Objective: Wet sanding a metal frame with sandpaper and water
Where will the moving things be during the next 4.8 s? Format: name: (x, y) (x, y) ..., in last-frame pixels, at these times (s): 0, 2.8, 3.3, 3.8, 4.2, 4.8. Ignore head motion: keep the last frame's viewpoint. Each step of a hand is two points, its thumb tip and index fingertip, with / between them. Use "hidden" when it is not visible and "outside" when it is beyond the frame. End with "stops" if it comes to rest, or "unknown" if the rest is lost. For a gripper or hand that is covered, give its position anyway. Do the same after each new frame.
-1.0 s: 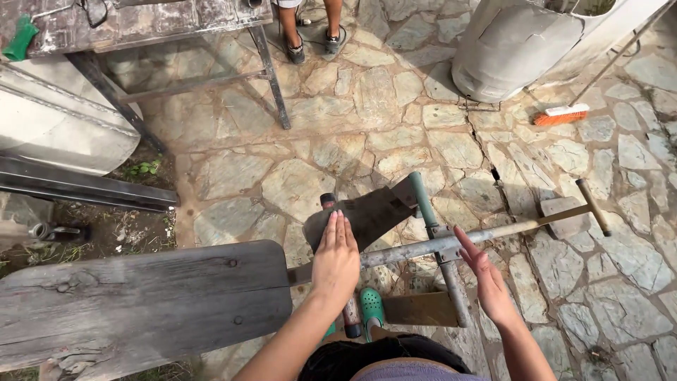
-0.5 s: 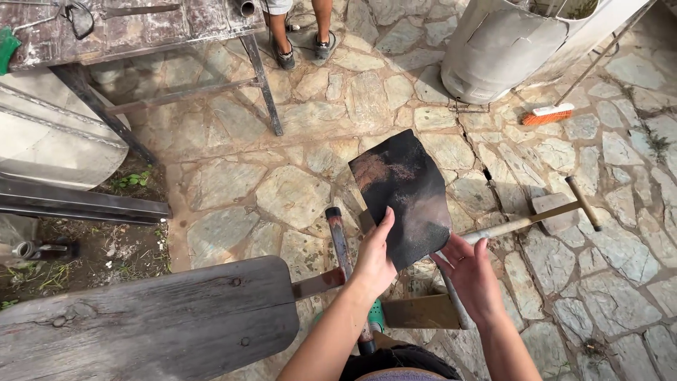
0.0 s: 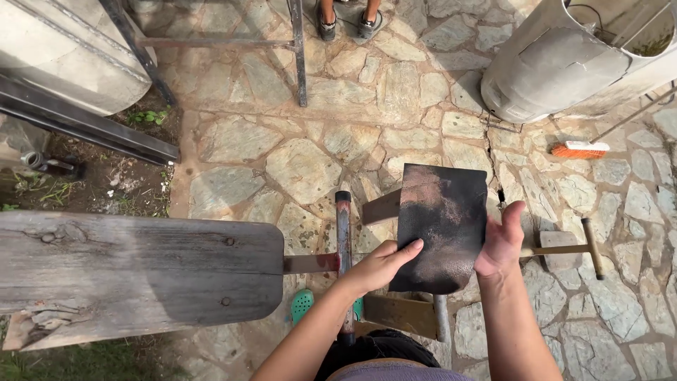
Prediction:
dark sandpaper sheet: (440, 228) (348, 216) (348, 231) (361, 263) (355, 249) (370, 255)
right hand: (507, 203)/(455, 195) (333, 202)/(360, 203) (324, 191)/(337, 207) (324, 198)/(333, 208) (323, 188)/(341, 195) (340, 194)/(348, 193)

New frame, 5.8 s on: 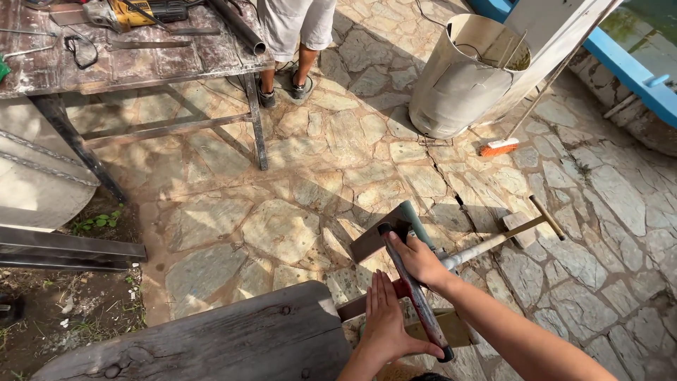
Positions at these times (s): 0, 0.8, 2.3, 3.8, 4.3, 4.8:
dark sandpaper sheet: (400, 241) (401, 263) (427, 249) (411, 224) (417, 220) (445, 280)
left hand: (444, 355)/(385, 277) (446, 363)/(389, 281) (401, 337)/(373, 281) outside/(369, 360) outside/(343, 353) (378, 372)/(332, 350)
right hand: (391, 236)/(399, 242) (402, 279)/(398, 245) (416, 295)/(394, 271) (429, 276)/(397, 278) (440, 270)/(403, 277) (450, 296)/(413, 305)

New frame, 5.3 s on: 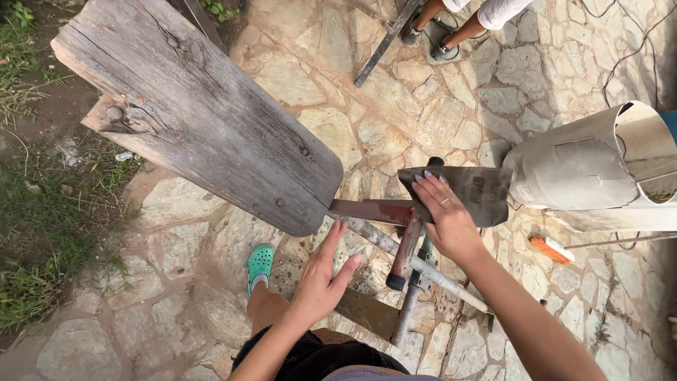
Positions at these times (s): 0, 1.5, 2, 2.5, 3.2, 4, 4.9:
dark sandpaper sheet: (457, 195) hidden (410, 218) (414, 217) (416, 199) (412, 193) (416, 200)

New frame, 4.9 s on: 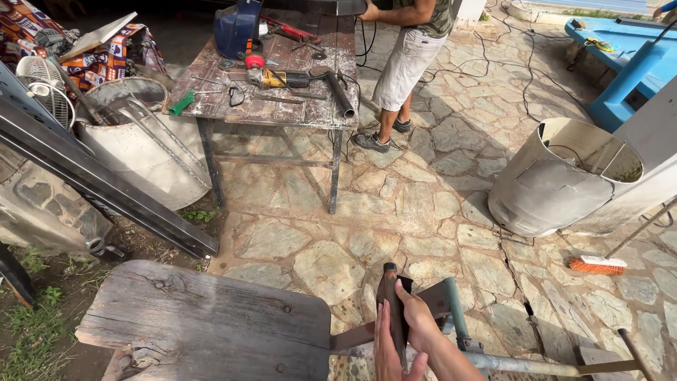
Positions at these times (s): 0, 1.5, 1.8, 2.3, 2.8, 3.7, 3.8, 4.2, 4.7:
dark sandpaper sheet: (394, 302) (392, 306) (400, 313) (403, 326) (395, 336) (389, 310) (401, 311) (394, 305) (402, 304)
left hand: (422, 348)/(384, 305) (425, 349)/(388, 307) (426, 347)/(386, 309) (416, 349)/(389, 309) (405, 353)/(382, 312) (409, 360)/(382, 315) (407, 357)/(379, 315) (414, 358)/(387, 314) (402, 344)/(379, 310)
right hand: (396, 280)/(385, 297) (398, 278)/(394, 293) (401, 291)/(410, 312) (405, 312)/(398, 331) (398, 328)/(395, 349) (403, 289)/(385, 307) (415, 297)/(400, 315) (412, 281)/(395, 294) (422, 278)/(405, 285)

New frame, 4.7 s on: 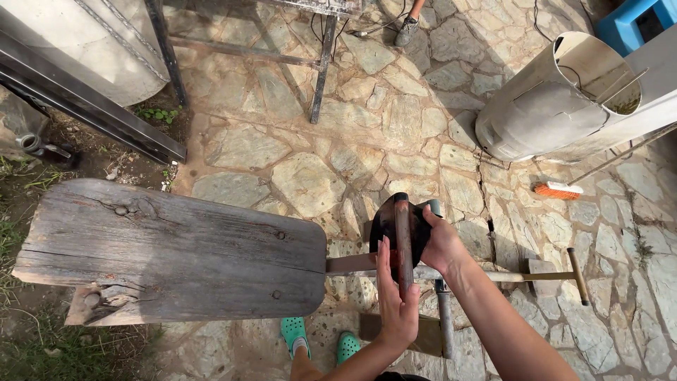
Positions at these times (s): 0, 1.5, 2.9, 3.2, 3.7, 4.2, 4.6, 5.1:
dark sandpaper sheet: (400, 233) (417, 255) (428, 260) (423, 243) (429, 277) (418, 221) (432, 236) (411, 239)
left hand: (413, 284)/(384, 244) (411, 286)/(379, 252) (400, 294)/(368, 261) (396, 301)/(364, 266) (400, 352)/(353, 310) (414, 325)/(368, 286) (417, 337)/(381, 274) (412, 345)/(378, 260)
right hand: (424, 207)/(406, 214) (423, 269)/(409, 244) (414, 296)/(408, 264) (404, 277)/(394, 250) (415, 319)/(405, 292) (415, 234)/(406, 210) (461, 220)/(443, 212) (459, 200)/(417, 208)

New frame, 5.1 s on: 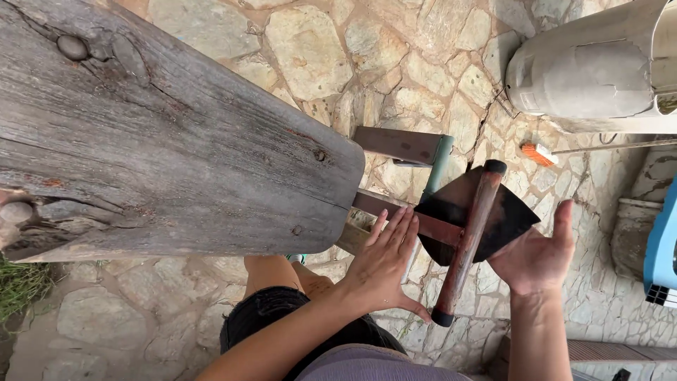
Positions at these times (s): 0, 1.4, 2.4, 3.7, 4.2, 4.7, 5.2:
dark sandpaper sheet: (476, 217) (483, 168) (464, 176) (464, 174) (469, 159) (481, 175) (475, 174)
left hand: (431, 326)/(415, 219) (493, 200)/(480, 170) (489, 198)/(474, 213) (470, 210)/(447, 189) (482, 198)/(455, 149) (493, 215)/(466, 162) (458, 210)/(472, 167)
right hand: (569, 201)/(504, 184) (548, 166)/(509, 169) (520, 285)/(530, 235) (564, 373)/(572, 330) (568, 362)/(582, 328) (576, 347)/(590, 311) (569, 338)/(582, 310)

